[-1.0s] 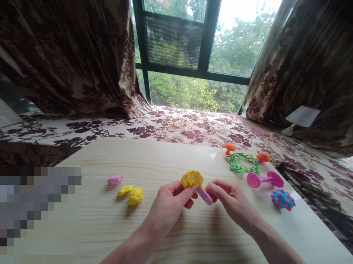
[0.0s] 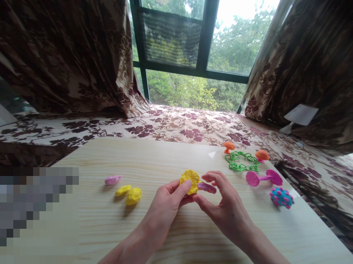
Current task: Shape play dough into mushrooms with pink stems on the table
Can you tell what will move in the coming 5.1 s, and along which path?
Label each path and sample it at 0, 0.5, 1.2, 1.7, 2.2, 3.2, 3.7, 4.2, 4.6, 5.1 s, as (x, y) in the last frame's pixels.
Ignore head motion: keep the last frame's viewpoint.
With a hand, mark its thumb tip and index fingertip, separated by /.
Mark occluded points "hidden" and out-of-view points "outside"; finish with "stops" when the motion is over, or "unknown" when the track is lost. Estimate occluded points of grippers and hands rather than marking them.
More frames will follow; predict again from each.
yellow play dough mushroom with pink stem: (192, 181) (193, 182) (193, 183) (192, 182) (192, 181) (191, 194) (190, 199) (191, 197) (190, 193) (193, 196)
left hand: (191, 182)/(201, 178) (193, 183)/(203, 181) (189, 182)/(200, 184) (191, 183)/(199, 185) (192, 184)/(197, 181) (198, 188)/(199, 190) (193, 189)/(201, 195) (196, 188)/(205, 194) (198, 189)/(203, 194) (197, 187)/(204, 185)
right hand: (201, 195)/(204, 179) (202, 192)/(201, 189) (204, 195)/(201, 183) (205, 190)/(200, 189) (201, 188)/(200, 183) (201, 188)/(201, 197) (200, 195)/(199, 190) (202, 189)/(200, 191) (202, 191)/(198, 192) (203, 189)/(199, 194)

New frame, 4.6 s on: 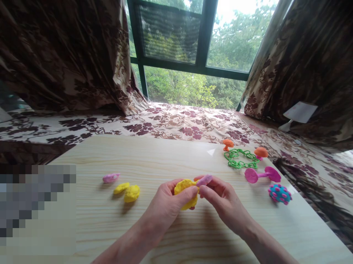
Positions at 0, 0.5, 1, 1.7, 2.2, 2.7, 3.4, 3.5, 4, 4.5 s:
yellow play dough mushroom with pink stem: (189, 191) (191, 193) (191, 193) (190, 195) (190, 196) (190, 180) (198, 193) stops
left hand: (196, 186)/(201, 191) (195, 184)/(203, 182) (193, 183)/(203, 184) (192, 185)/(203, 192) (193, 187)/(204, 193) (189, 180)/(191, 173) (197, 189)/(201, 185) (196, 189)/(201, 186) (196, 188)/(200, 189) (195, 185)/(200, 188)
right hand: (201, 188)/(197, 189) (201, 186)/(197, 191) (205, 181)/(201, 187) (201, 190)/(197, 188) (202, 185)/(199, 190) (201, 185)/(202, 185) (203, 184)/(200, 186) stops

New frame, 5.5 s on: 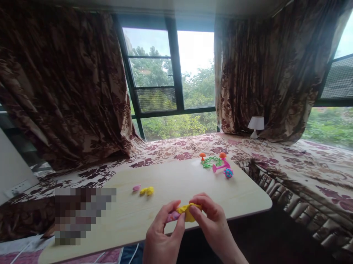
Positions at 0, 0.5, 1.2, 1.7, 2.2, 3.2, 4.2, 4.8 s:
yellow play dough mushroom with pink stem: (186, 213) outside outside outside (176, 262) outside outside outside
left hand: (187, 214)/(180, 204) outside (172, 261)/(174, 244) (179, 261)/(178, 248) (178, 257)/(174, 240) outside/(181, 245) outside/(191, 250) outside/(194, 248)
right hand: (193, 208)/(190, 209) outside outside (186, 261)/(177, 260) (187, 254)/(178, 253) (191, 256)/(186, 257) (192, 256)/(189, 263) (196, 252)/outside

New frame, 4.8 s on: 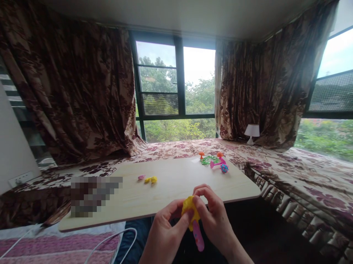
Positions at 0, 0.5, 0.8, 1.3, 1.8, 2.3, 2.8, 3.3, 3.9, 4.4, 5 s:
yellow play dough mushroom with pink stem: (191, 210) (192, 211) (189, 205) (187, 201) (187, 203) (186, 205) (184, 206) (187, 207) (187, 210) (189, 209) (189, 212)
left hand: (192, 209)/(195, 198) (194, 212)/(198, 201) (190, 208)/(191, 197) (188, 204)/(187, 195) (188, 204)/(188, 194) (187, 204)/(187, 200) (187, 204)/(184, 196) (186, 206)/(185, 201) (186, 206)/(186, 200) (186, 205)/(186, 195) (188, 208)/(187, 194)
right hand: (197, 198)/(195, 204) (197, 199)/(196, 205) (197, 195)/(194, 195) (198, 193)/(194, 196) (197, 196)/(193, 199) (195, 198)/(191, 201) (195, 201)/(192, 202) (197, 197)/(195, 190) (192, 203)/(188, 204) (195, 201)/(193, 197) (193, 199)/(189, 203)

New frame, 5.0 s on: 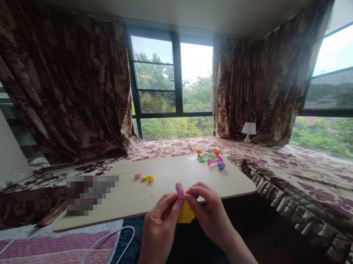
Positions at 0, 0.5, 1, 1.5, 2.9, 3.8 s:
yellow play dough mushroom with pink stem: (185, 209) (184, 205) (185, 206) (184, 209) (185, 204) (189, 202)
left hand: (184, 205)/(184, 191) (180, 198)/(179, 190) (180, 200)/(180, 190) (182, 202)/(183, 191) (181, 198)/(177, 190) (182, 201)/(183, 194)
right hand: (189, 196)/(185, 200) (191, 196)/(183, 190) (190, 196)/(184, 196) (190, 194)/(186, 200) (193, 198)/(189, 198) (193, 198)/(189, 197)

